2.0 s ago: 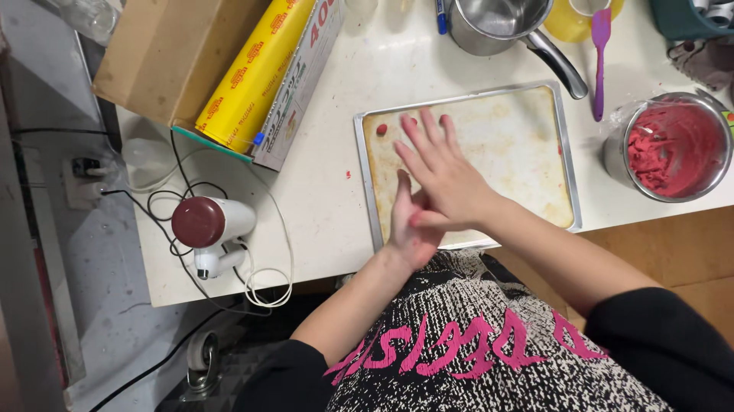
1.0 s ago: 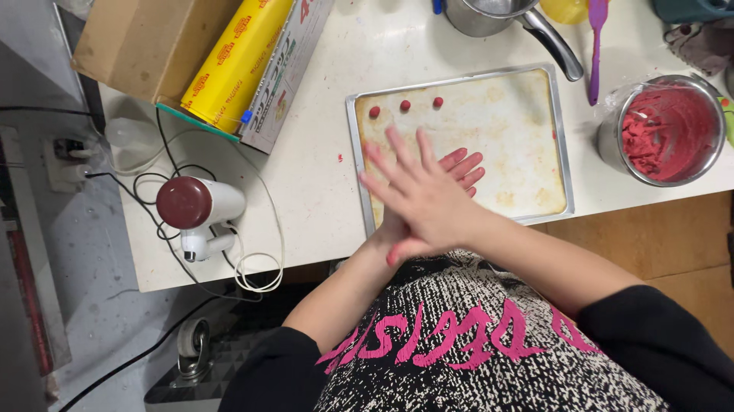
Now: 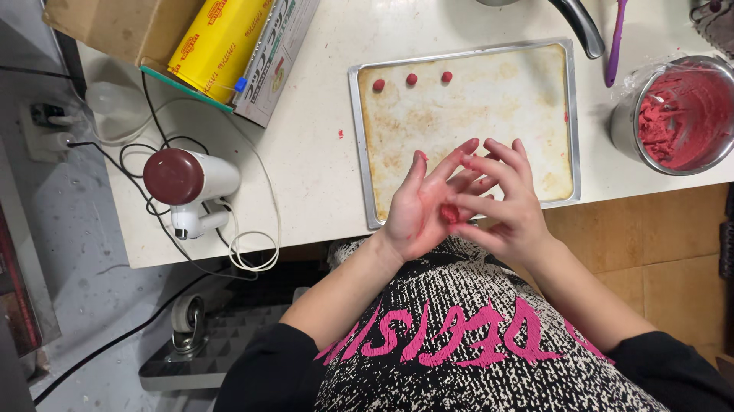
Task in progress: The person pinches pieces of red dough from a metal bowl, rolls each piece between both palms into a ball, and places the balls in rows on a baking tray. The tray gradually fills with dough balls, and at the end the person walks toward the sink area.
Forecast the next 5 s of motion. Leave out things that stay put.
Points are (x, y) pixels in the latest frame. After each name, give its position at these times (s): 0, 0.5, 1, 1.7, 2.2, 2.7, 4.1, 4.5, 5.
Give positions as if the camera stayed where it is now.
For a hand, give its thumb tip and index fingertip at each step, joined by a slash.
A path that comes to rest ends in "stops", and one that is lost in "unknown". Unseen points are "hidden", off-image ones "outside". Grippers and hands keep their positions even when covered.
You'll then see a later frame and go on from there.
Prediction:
red dough ball: (450, 213) (450, 210) (482, 194) (613, 150) (673, 140) (694, 141) hidden hidden hidden
left hand: (413, 147)/(477, 142) (421, 148)/(472, 140) (493, 153)/(498, 133) (629, 112)/(633, 105) (685, 101)/(686, 94) (691, 94)/(709, 79) (479, 140)/(518, 125) (470, 144)/(513, 131) (467, 139)/(536, 125)
right hand: (451, 237)/(450, 200) (455, 231)/(463, 199) (484, 204)/(490, 184) outside outside outside (478, 214)/(476, 123) (460, 225)/(465, 130) (458, 254)/(450, 154)

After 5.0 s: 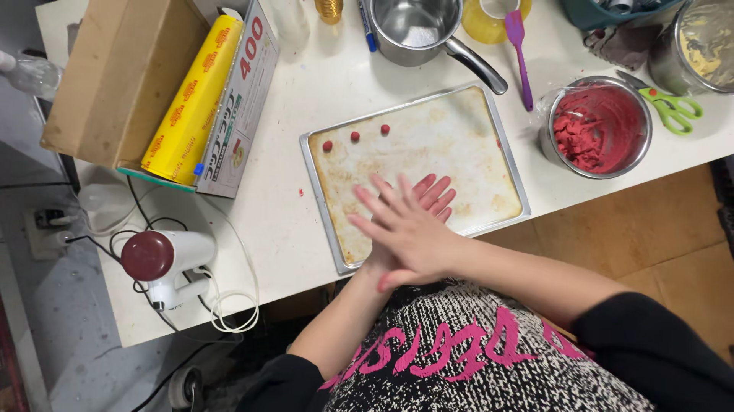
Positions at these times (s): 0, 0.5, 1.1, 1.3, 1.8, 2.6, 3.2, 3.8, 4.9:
red dough ball: hidden (406, 217) (432, 197) (436, 159) (434, 155) (421, 145) (412, 136) (409, 119) (409, 119)
left hand: (375, 187)/(431, 166) (373, 174)/(425, 163) (359, 195)/(394, 184) (328, 217)/(362, 202) (332, 214)/(368, 201) (326, 209)/(361, 194) (325, 210)/(360, 195) (319, 207)/(352, 191) (524, 181)/(526, 156)
right hand: (378, 286)/(350, 204) (427, 238)/(428, 202) (431, 203)/(431, 189) (433, 162)/(432, 148) (453, 171)/(437, 147) (433, 160)/(422, 126) (416, 171)/(421, 139) (428, 170)/(433, 139) (561, 173)/(561, 163)

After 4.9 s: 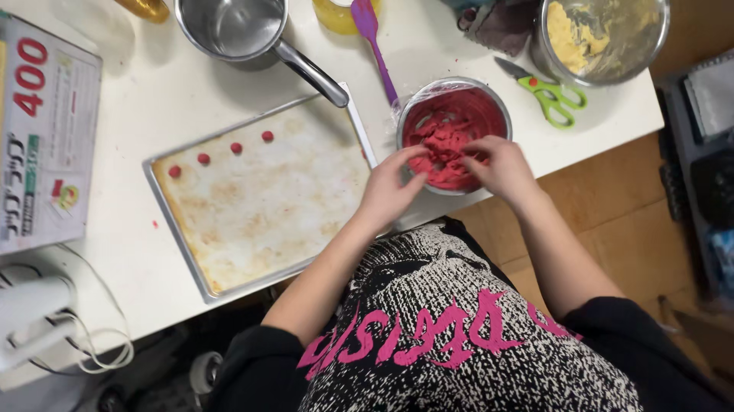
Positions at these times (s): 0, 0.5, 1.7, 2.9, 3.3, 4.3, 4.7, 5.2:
left hand: (420, 178)/(422, 151) (400, 176)/(398, 162) (428, 132)/(460, 104) (428, 132)/(475, 112) (422, 131)/(462, 104) (416, 130)/(460, 95) (407, 123)/(454, 91) (440, 126)/(460, 115)
right hand: (465, 162)/(467, 150) (448, 156)/(446, 145) (446, 199)/(424, 121) (432, 199)/(424, 114) (430, 193)/(419, 110) (437, 225)/(400, 137) (439, 213)/(408, 131) (470, 181)/(468, 152)

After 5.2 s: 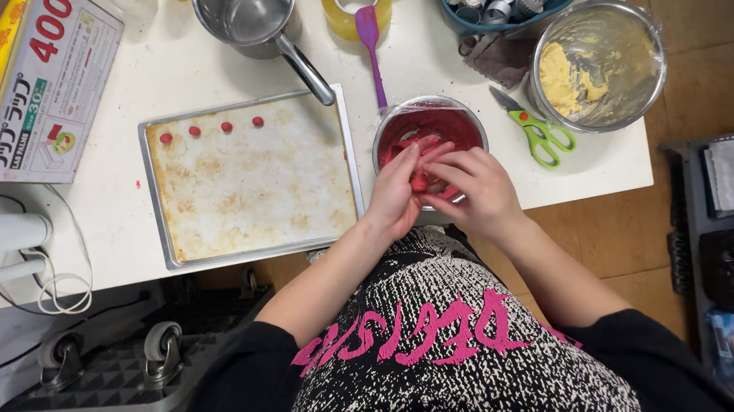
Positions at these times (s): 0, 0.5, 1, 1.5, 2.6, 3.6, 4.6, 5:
left hand: (411, 145)/(435, 138) (422, 161)/(427, 145) (428, 171)/(425, 157) (418, 167)/(416, 151) (390, 148)/(425, 135) (391, 143)/(430, 120) (404, 142)/(463, 130) (415, 160)/(454, 139)
right hand: (431, 204)/(431, 174) (434, 187)/(435, 172) (439, 193)/(439, 176) (462, 178)/(465, 166) (443, 149)/(439, 115) (398, 224)/(379, 144) (387, 228)/(368, 141) (380, 235)/(365, 156)

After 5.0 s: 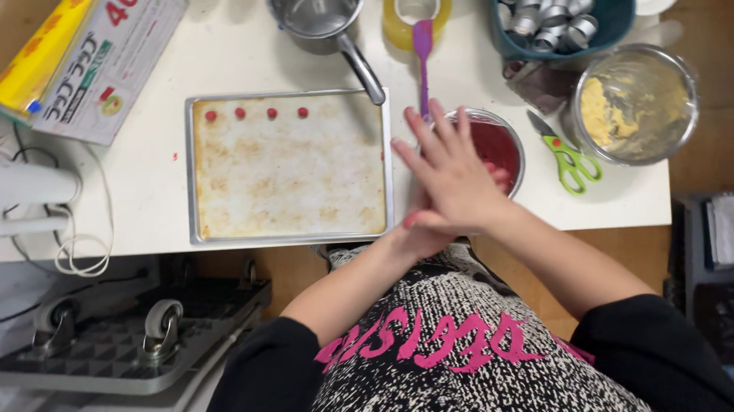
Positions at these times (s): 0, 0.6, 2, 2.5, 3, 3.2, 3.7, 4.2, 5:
red dough piece: hidden hidden (431, 189) (440, 189) hidden hidden hidden (452, 168) hidden
left hand: (446, 168)/(483, 154) (434, 157)/(495, 157) (430, 160)/(441, 154) (429, 154)/(457, 143) (442, 148)/(481, 132) (435, 191)/(454, 108) (425, 166)/(473, 143) (431, 159)/(457, 155) (406, 173)/(411, 161)
right hand: (404, 235)/(401, 156) (410, 272)/(397, 182) (494, 185)/(502, 171) (501, 168)/(513, 137) (439, 231)/(438, 143) (455, 245)/(436, 158) (424, 238)/(408, 147) (510, 162)/(509, 110) (451, 184)/(456, 173)

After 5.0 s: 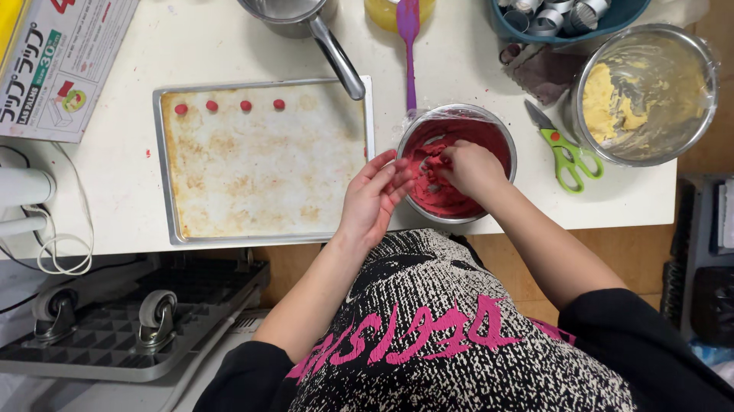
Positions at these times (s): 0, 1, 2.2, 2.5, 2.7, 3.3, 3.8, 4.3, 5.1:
red dough piece: hidden (421, 191) hidden hidden (405, 188) (403, 201) hidden hidden hidden
left hand: (389, 167)/(395, 154) (410, 176)/(429, 157) (420, 178)/(432, 155) (412, 175)/(417, 154) (401, 168)/(416, 156) (396, 175)/(416, 166) (434, 161)/(466, 145) (406, 148)/(449, 123) (396, 147)/(458, 131)
right hand: (441, 175)/(447, 162) (447, 196)/(444, 183) (450, 199)/(452, 185) (485, 167)/(486, 141) (474, 164)/(487, 134) (485, 157)/(480, 132) (435, 235)/(435, 147) (414, 246)/(398, 155) (395, 268)/(384, 170)

